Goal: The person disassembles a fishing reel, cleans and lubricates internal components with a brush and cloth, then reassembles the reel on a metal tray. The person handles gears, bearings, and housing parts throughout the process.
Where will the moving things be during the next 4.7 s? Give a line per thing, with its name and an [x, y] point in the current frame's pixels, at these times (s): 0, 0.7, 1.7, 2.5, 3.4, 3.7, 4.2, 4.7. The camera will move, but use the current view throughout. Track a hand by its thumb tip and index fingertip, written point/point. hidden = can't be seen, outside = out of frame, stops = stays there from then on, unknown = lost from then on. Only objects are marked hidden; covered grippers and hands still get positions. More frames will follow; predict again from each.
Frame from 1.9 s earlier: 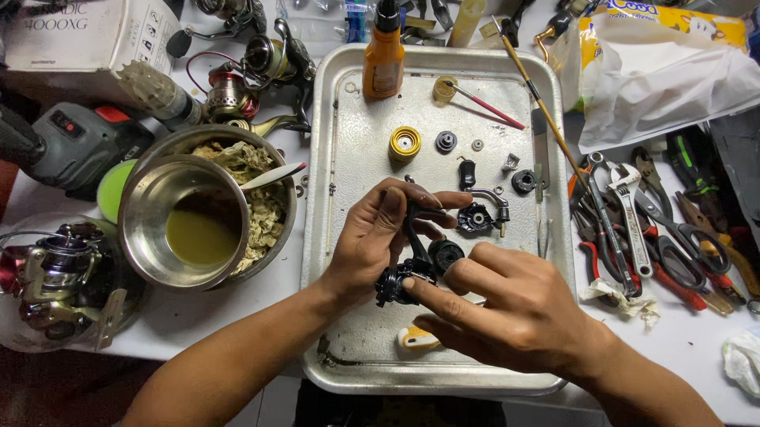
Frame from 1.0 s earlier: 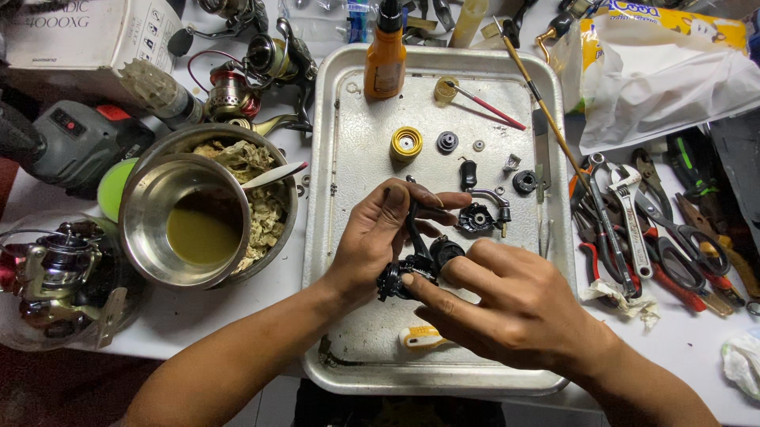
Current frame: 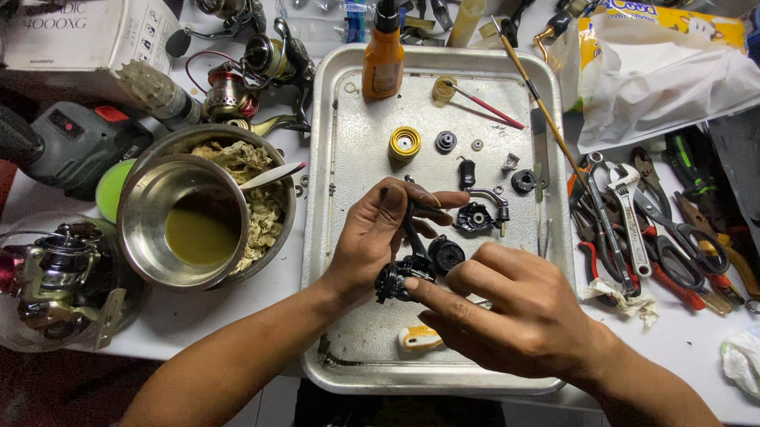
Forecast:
black fishing reel body: [403, 275] [403, 269] [406, 288] [424, 316] [412, 279] [409, 267] [479, 239] [457, 283]
crumpled stained white cloth: hidden hidden [524, 283] [495, 183] [516, 310] [521, 339] stops
left hand: [399, 193]/[420, 205] [397, 188]/[418, 202] [405, 205]/[452, 186] [436, 244]/[473, 196] [382, 196]/[432, 171] [362, 194]/[409, 158] [415, 194]/[430, 192] [434, 235]/[468, 256]
right hand: [425, 314]/[408, 284] [419, 319]/[409, 274] [542, 292]/[563, 294] [502, 193]/[519, 184] [477, 280]/[476, 261] [434, 258]/[442, 296] [494, 221]/[520, 238] [458, 269]/[428, 238]

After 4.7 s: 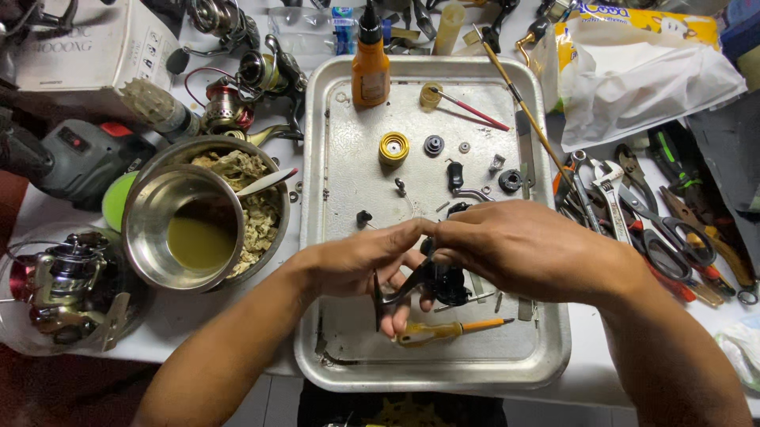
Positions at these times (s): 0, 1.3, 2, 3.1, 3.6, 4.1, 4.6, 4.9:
black fishing reel body: [439, 278] [420, 203] [418, 203] [423, 212] [425, 224] [424, 231] stops
metal tweezers: [529, 235] [529, 235] [526, 224] [516, 179] [447, 186] [435, 199] [436, 207] [435, 208]
left hand: [414, 232]/[452, 253] [390, 191]/[435, 181] [390, 193]/[437, 184] [398, 199]/[444, 187] [402, 199]/[445, 203] [401, 205]/[444, 214] [407, 214]/[446, 216] [407, 212]/[448, 216]
right hand: [439, 264]/[412, 236] [537, 288]/[540, 265] [509, 255]/[533, 228] [515, 195]/[528, 154] [477, 205]/[464, 198] [463, 227]/[445, 205] [455, 228]/[443, 213] [455, 229]/[444, 215]

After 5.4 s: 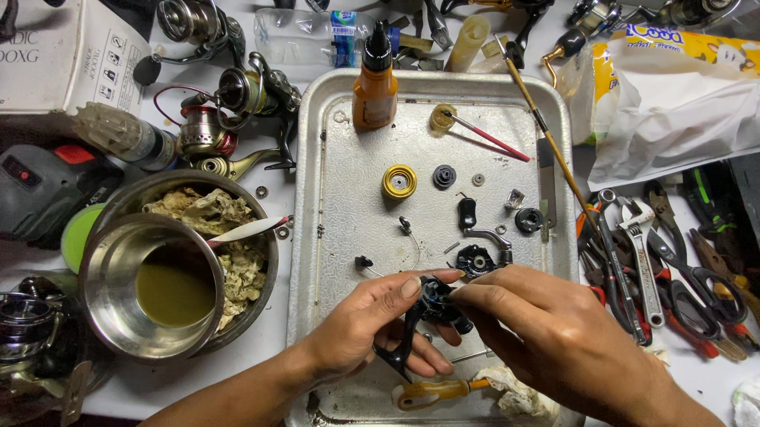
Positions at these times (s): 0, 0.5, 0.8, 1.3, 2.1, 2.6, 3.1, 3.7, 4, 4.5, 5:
black fishing reel body: [436, 305] [429, 297] [427, 293] [427, 290] [428, 292] [427, 292] [429, 292] [425, 285] [428, 290] stops
metal tweezers: [450, 298] [445, 291] [441, 291] [445, 292] [442, 291] [442, 291] [444, 293] [468, 282] [473, 290] [465, 300] [446, 288]
small blue bearing: [430, 289] [430, 289] [430, 289] [430, 289] hidden hidden [430, 282] [443, 274] [447, 280] [441, 290] [430, 280]
left hand: [416, 285]/[459, 276] [411, 281]/[452, 269] [402, 280]/[443, 261] [400, 276]/[445, 260] [405, 283]/[448, 263] [406, 282]/[448, 262] [406, 285]/[449, 262] [398, 273]/[440, 257] [404, 286]/[440, 252] [400, 288]/[442, 255] [405, 284]/[445, 257]
right hand: [473, 319]/[454, 296] [455, 315]/[449, 299] [450, 311]/[448, 294] [459, 316]/[456, 294] [451, 313]/[450, 296] [458, 320]/[454, 296] [457, 318]/[451, 300] [488, 298]/[482, 283] [491, 304]/[484, 288] [485, 320]/[478, 299] [455, 312]/[454, 292]

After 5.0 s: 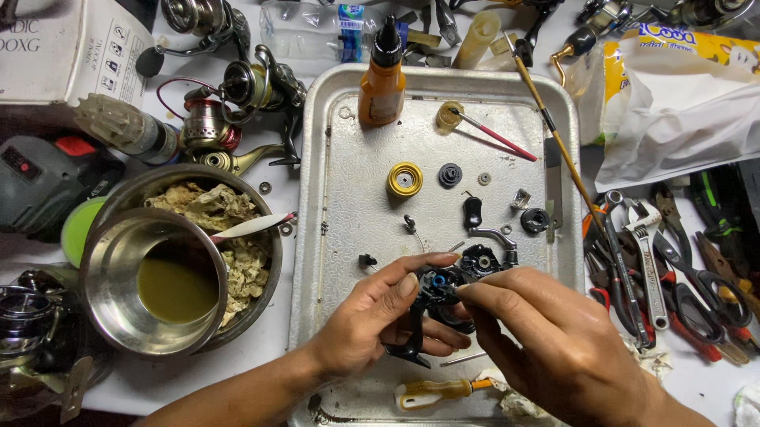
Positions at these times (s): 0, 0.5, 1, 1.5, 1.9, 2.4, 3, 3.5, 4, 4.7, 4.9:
right hand: [463, 314]/[463, 294] [460, 310]/[457, 297] [458, 311]/[454, 296] [483, 313]/[473, 293] [465, 311]/[462, 297] [462, 310]/[457, 298] [466, 313]/[464, 297] stops

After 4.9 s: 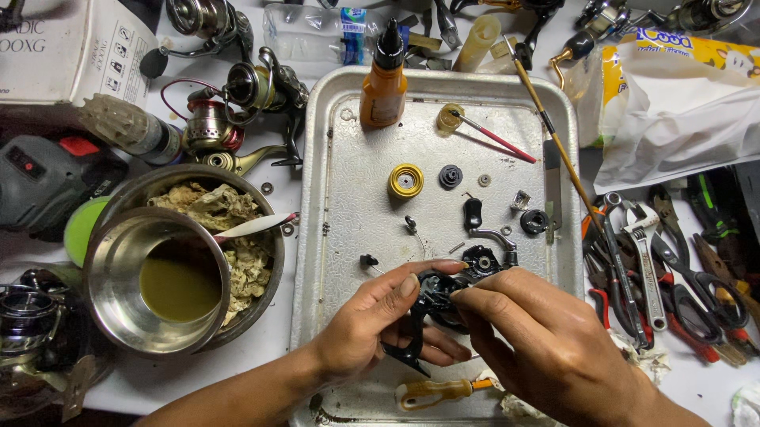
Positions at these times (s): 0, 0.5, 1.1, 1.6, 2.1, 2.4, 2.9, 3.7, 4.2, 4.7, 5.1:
black fishing reel body: [437, 297] [436, 295] [434, 294] [436, 296] [434, 294] [435, 294] [435, 295] [437, 297] [431, 289] [429, 286] [421, 277]
metal tweezers: [456, 291] [454, 288] [455, 284] [455, 282] [454, 288] [453, 288] [456, 287] [458, 282] [466, 287] [551, 267] [525, 346]
left hand: [416, 286]/[460, 269] [418, 286]/[459, 266] [413, 277]/[459, 266] [416, 287]/[457, 270] [414, 279]/[457, 265] [412, 279]/[458, 268] [414, 279]/[459, 268] [417, 283]/[460, 271] [407, 270]/[450, 262] [402, 265]/[450, 263] [395, 261]/[436, 235]
right hand: [465, 315]/[458, 302] [460, 313]/[457, 300] [460, 311]/[461, 295] [459, 313]/[460, 295] [463, 309]/[459, 299] [462, 309]/[456, 299] [464, 309]/[460, 300] [465, 313]/[463, 294] [486, 305]/[481, 287] [565, 286]/[561, 266] [543, 361]/[526, 341]

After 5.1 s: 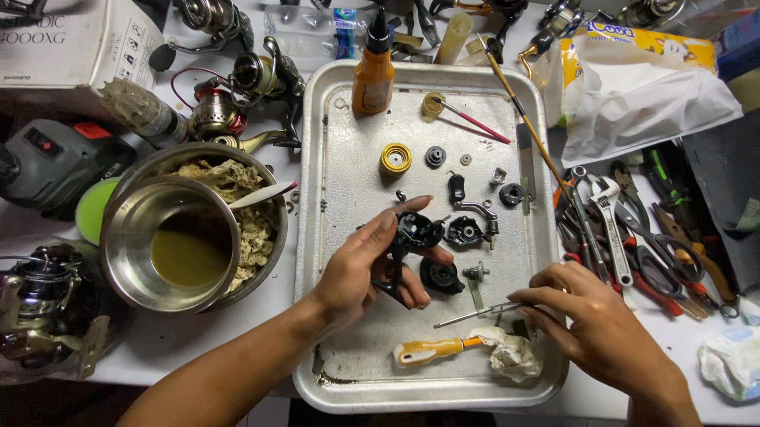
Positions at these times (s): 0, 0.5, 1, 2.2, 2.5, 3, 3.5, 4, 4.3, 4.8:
black fishing reel body: [414, 236] [413, 250] [428, 282] [411, 254] stops
small red-handled brush: [474, 122] [474, 122] [474, 122] [475, 125] [465, 118] [487, 107] [525, 177] [513, 265] [488, 292] [465, 293]
left hand: [391, 218]/[426, 202] [368, 198]/[414, 224] [380, 207]/[429, 240] [385, 210]/[405, 210] [387, 211]/[407, 210] [386, 208]/[406, 211] [383, 212]/[406, 216] [379, 217]/[404, 216] stops
right hand: [526, 315]/[511, 298] [501, 305]/[507, 275] [433, 305]/[417, 253] [473, 128]/[485, 109] [472, 126]/[481, 122] [481, 107]/[480, 90] [530, 173]/[510, 164] [468, 263]/[462, 257] [447, 275]/[437, 265] [433, 282]/[424, 263]

